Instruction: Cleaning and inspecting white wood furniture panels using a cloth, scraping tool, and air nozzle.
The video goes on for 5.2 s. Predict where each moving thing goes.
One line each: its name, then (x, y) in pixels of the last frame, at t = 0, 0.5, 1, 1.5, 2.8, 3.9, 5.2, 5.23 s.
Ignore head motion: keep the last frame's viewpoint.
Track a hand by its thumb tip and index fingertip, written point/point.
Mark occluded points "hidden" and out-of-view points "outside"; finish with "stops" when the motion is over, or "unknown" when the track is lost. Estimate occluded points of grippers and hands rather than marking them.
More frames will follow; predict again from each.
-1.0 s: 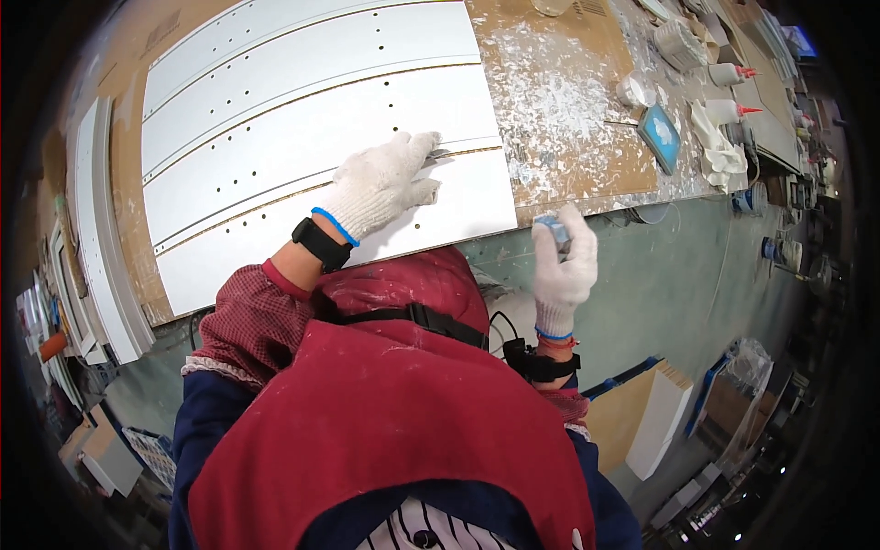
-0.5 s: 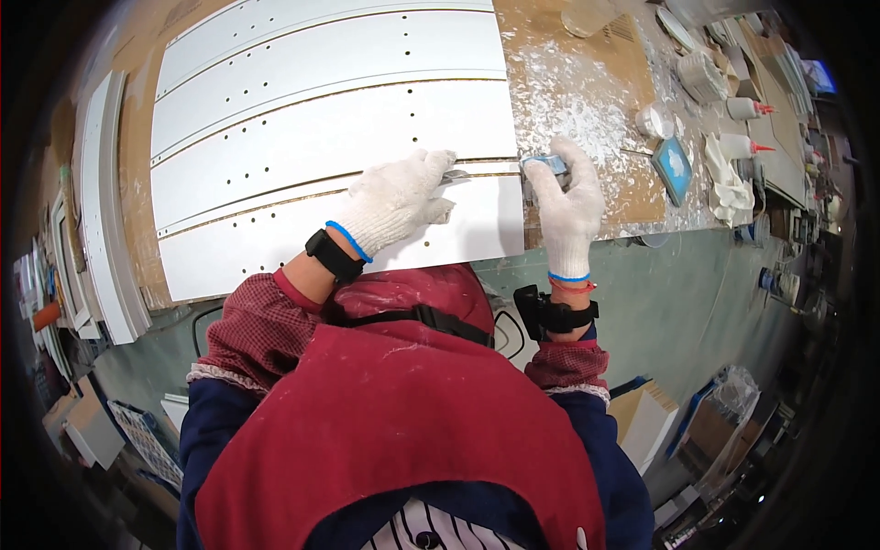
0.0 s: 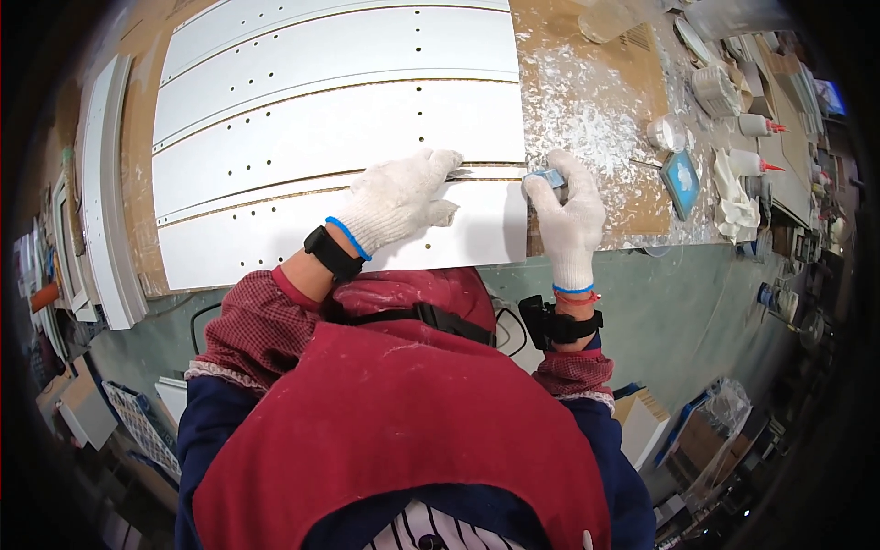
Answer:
small blue bottle: (547, 179) (556, 175) (553, 149) (546, 76) (553, 75) (554, 82) (541, 7) (540, 5)
small metal scraper: (458, 173) (455, 175) (452, 174) (427, 115) (433, 117) (429, 120) (431, 95) (430, 94)
left hand: (451, 214)/(444, 165) (449, 215)/(442, 166) (445, 211)/(448, 148) (428, 149)/(414, 92) (434, 153)/(419, 102) (429, 152)/(415, 106) (427, 125)/(413, 73) (428, 126)/(413, 73)
right hand: (534, 180)/(552, 159) (541, 175)/(559, 156) (543, 149)/(564, 127) (533, 78)/(551, 63) (536, 76)/(550, 63) (537, 84)/(552, 70) (523, 7)/outside (525, 5)/outside

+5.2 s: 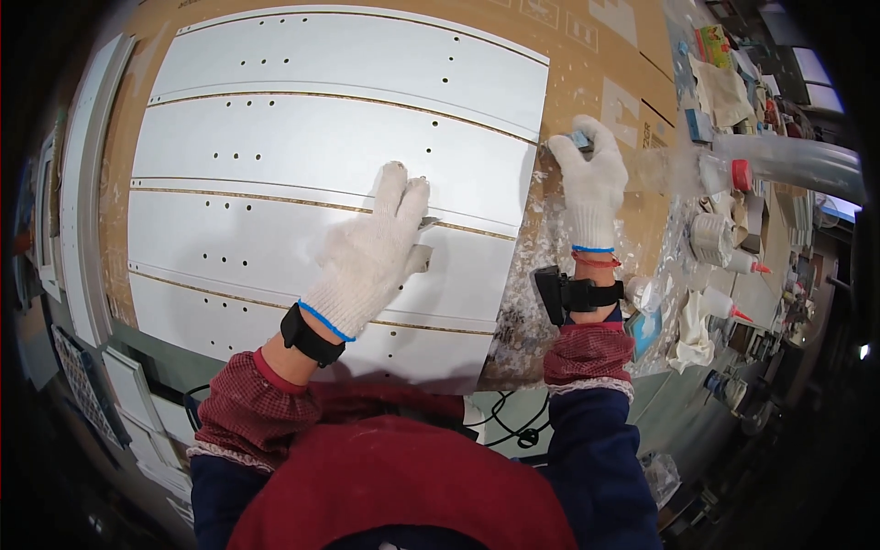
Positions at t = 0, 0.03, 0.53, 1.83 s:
small blue bottle: (576, 139) (576, 137) (572, 125) (509, 161)
small metal scraper: (428, 223) (426, 222) (424, 222) (446, 149)
left hand: (415, 255)/(416, 191) (415, 256)/(415, 191) (416, 257)/(415, 189) (435, 179)/(433, 125)
right hand: (557, 137)/(577, 126) (561, 136)/(581, 126) (554, 124)/(577, 113) (525, 148)/(526, 148)

